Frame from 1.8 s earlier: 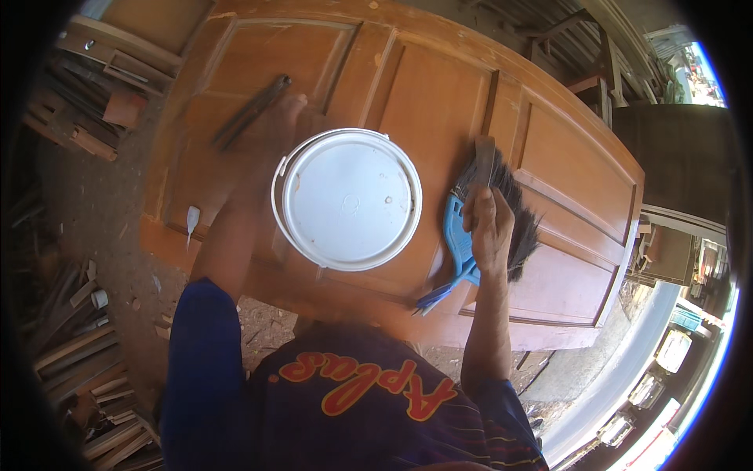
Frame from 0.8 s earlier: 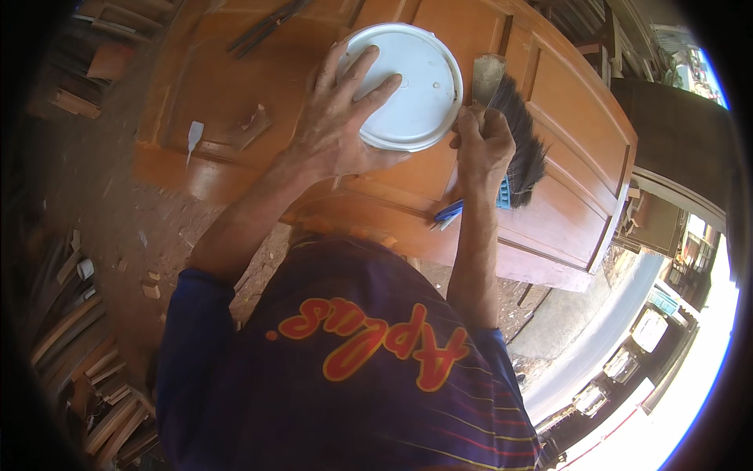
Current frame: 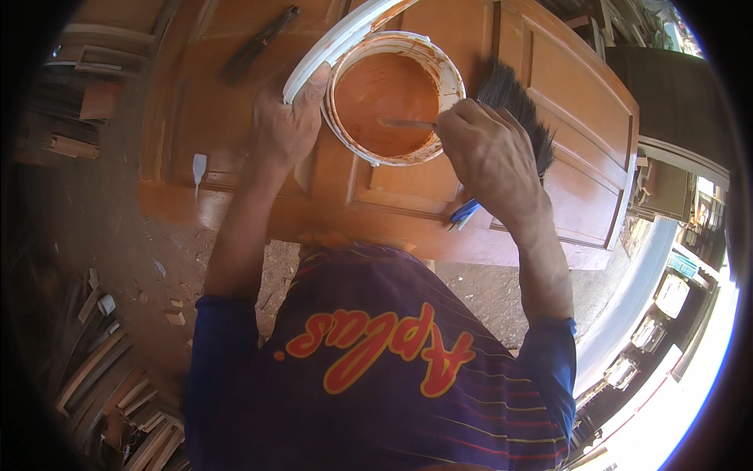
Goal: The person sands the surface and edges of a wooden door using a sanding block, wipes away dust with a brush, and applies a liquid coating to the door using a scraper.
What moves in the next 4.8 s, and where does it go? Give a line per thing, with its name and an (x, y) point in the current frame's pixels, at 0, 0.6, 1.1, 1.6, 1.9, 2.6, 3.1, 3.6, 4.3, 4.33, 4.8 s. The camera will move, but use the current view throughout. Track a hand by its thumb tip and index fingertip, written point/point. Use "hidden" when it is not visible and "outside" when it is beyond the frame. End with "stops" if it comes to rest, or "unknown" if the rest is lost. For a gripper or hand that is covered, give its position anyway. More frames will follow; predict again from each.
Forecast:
white round bucket lid: (347, 35) (368, 44) (366, 42) (354, 35) (346, 32) (349, 49) (381, 118) (379, 133) (384, 135) stops
metal putty scraper: (412, 124) (386, 139) (385, 137) (388, 133) (386, 129) (430, 101) (525, 56) outside outside stops
left hand: (326, 64)/(325, 50) (333, 69)/(334, 46) (333, 68)/(332, 47) (325, 66)/(326, 48) (319, 65)/(322, 49) (320, 85)/(317, 60) (382, 174)/(361, 95) (385, 154)/(353, 105) (394, 165)/(400, 123) (395, 166)/(399, 124) (401, 159)/(403, 112)
right hand: (457, 131)/(454, 126) (422, 125)/(418, 129) (420, 125)/(423, 127) (413, 124)/(423, 126) (415, 125)/(428, 130) (468, 113)/(475, 116) (535, 74)/(523, 86) outside outside stops

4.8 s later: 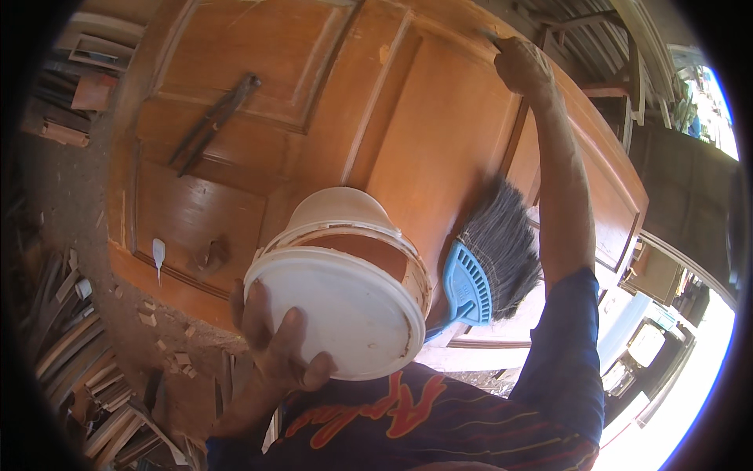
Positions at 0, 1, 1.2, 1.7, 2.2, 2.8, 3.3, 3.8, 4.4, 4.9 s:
white round bucket lid: (335, 313) (342, 298) (338, 290) (325, 286) (329, 289) (326, 289) (327, 288) (329, 291) (336, 291) (343, 291)
metal putty scraper: (493, 40) (550, 183) (561, 166) (529, 88) (532, 95) (540, 101) (541, 102) (534, 93) (533, 108) (487, 205)
left hand: (342, 348)/(338, 351) (328, 339)/(306, 294) (327, 320)/(302, 279) (302, 298)/(265, 258) (304, 303)/(266, 264) (299, 304)/(263, 264) (300, 304)/(262, 264) (298, 305)/(264, 265) (315, 310)/(274, 270) (366, 336)/(343, 289)
right hand: (503, 54)/(498, 47) (546, 210)/(541, 194) (555, 178)/(550, 165) (525, 101)/(524, 99) (530, 101)/(522, 112) (535, 109)/(533, 112) (539, 120)/(536, 119) (537, 102)/(534, 101) (542, 132)/(529, 130) (499, 235)/(476, 231)

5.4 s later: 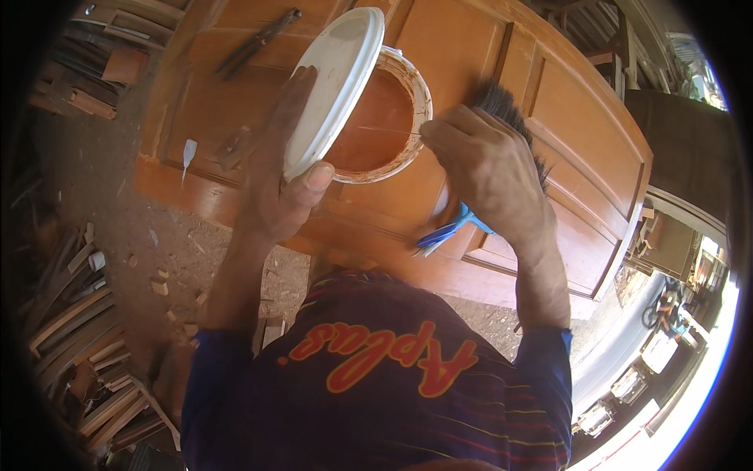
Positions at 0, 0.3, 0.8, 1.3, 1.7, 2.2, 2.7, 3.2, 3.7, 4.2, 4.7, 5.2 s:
white round bucket lid: (335, 94) (335, 99) (321, 98) (348, 117) (348, 120) (349, 123) (354, 119) (353, 121) (351, 122) (354, 116) (352, 119) (350, 123)
metal putty scraper: (394, 131) (383, 134) (367, 139) (479, 102) (535, 43) (520, 35) (522, 34) (516, 36) (530, 45) (526, 39) (521, 37) (523, 32)
left hand: (328, 168)/(305, 82) (341, 178)/(311, 79) (325, 183)/(300, 81) (368, 204)/(327, 105) (344, 167)/(329, 124) (335, 170)/(344, 136) (348, 172)/(361, 139) (345, 174)/(357, 138) (348, 176)/(355, 138) (349, 163)/(363, 135) (347, 168)/(361, 139) (347, 174)/(358, 139)
right hand: (445, 143)/(433, 136) (381, 150)/(375, 150) (388, 136)/(394, 133) (491, 124)/(482, 125) (541, 57)/(535, 49) (526, 48)/(525, 43) (527, 45)/(525, 44) (519, 46)/(520, 45) (530, 52)/(531, 50) (531, 47)/(530, 50) (526, 45)/(527, 45) (541, 45)/(528, 32)

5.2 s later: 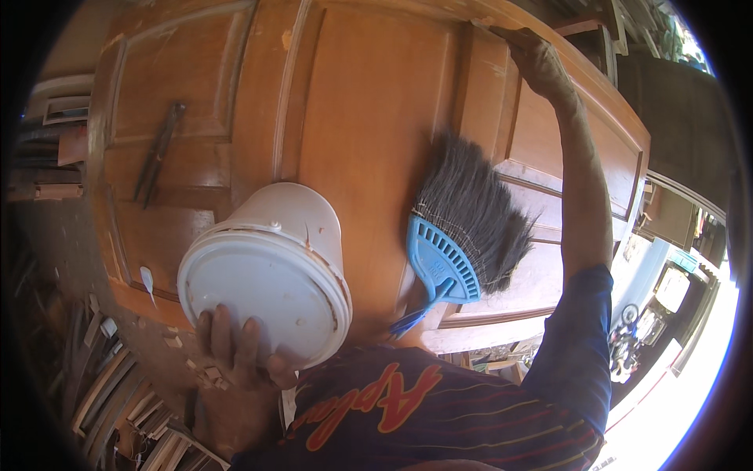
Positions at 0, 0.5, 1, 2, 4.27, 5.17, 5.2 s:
metal putty scraper: (488, 28) (500, 22) (518, 8) hidden (496, 18) (479, 14) (475, 14)
left hand: (281, 355)/(273, 349) (283, 359)/(273, 355) (272, 355)/(263, 342) (272, 357)/(253, 329) (289, 376)/(276, 346) (281, 367)/(260, 338) (279, 367)/(257, 338)
right hand: (515, 43)/(496, 26) (518, 41)/(501, 19) (519, 16)/(512, 2) (533, 2)/(535, 4) (520, 27)/(506, 18) (493, 22)/(506, 22) (491, 23)/(504, 22)

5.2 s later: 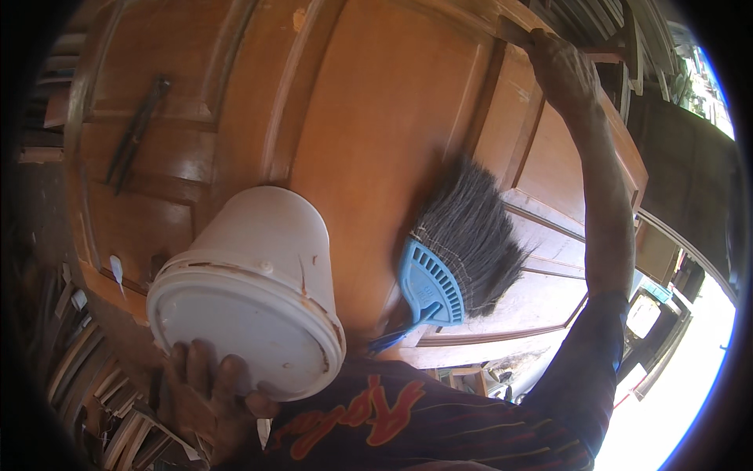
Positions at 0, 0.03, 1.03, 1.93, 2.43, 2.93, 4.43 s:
white round bucket lid: (245, 333) (244, 334) (245, 335) (246, 333) (238, 334) (241, 333) (254, 364)
metal putty scraper: (513, 31) (508, 30) (514, 42) (549, 26) (547, 77) (530, 56) (567, 237)
left hand: (259, 390)/(238, 362) (257, 390)/(235, 362) (252, 393)/(228, 359) (249, 395)/(225, 357) (232, 377)/(201, 334) (234, 382)/(203, 329) (262, 386)/(215, 358)
right hand: (527, 43)/(539, 45) (524, 43)/(537, 45) (544, 52)/(531, 42) (570, 51)/(578, 49) (548, 96)/(544, 83) (514, 80)/(515, 88) (556, 251)/(563, 236)

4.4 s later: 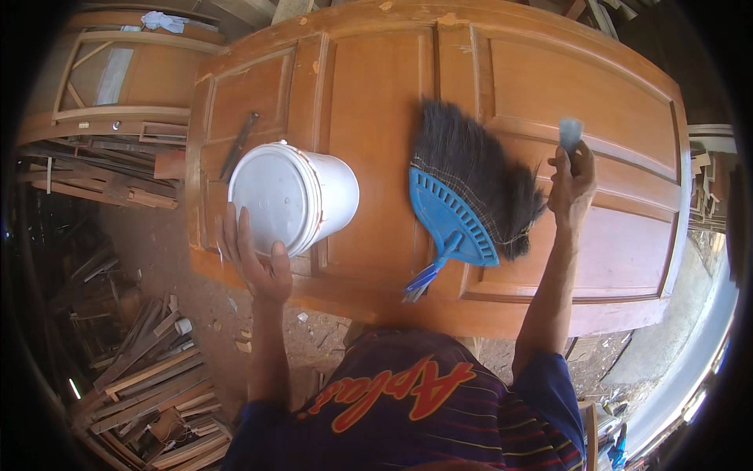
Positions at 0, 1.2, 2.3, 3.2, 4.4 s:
metal putty scraper: (569, 135) (491, 347) (500, 311) (565, 292) (586, 293)
left hand: (278, 242)/(255, 213) (362, 306)/(360, 292) (397, 283)/(383, 263) (385, 283)/(365, 273) (233, 207)/(241, 192)
right hand: (562, 149)/(571, 140) (485, 348)/(501, 338) (498, 331)/(505, 316) (559, 308)/(565, 294) (570, 300)/(570, 293)

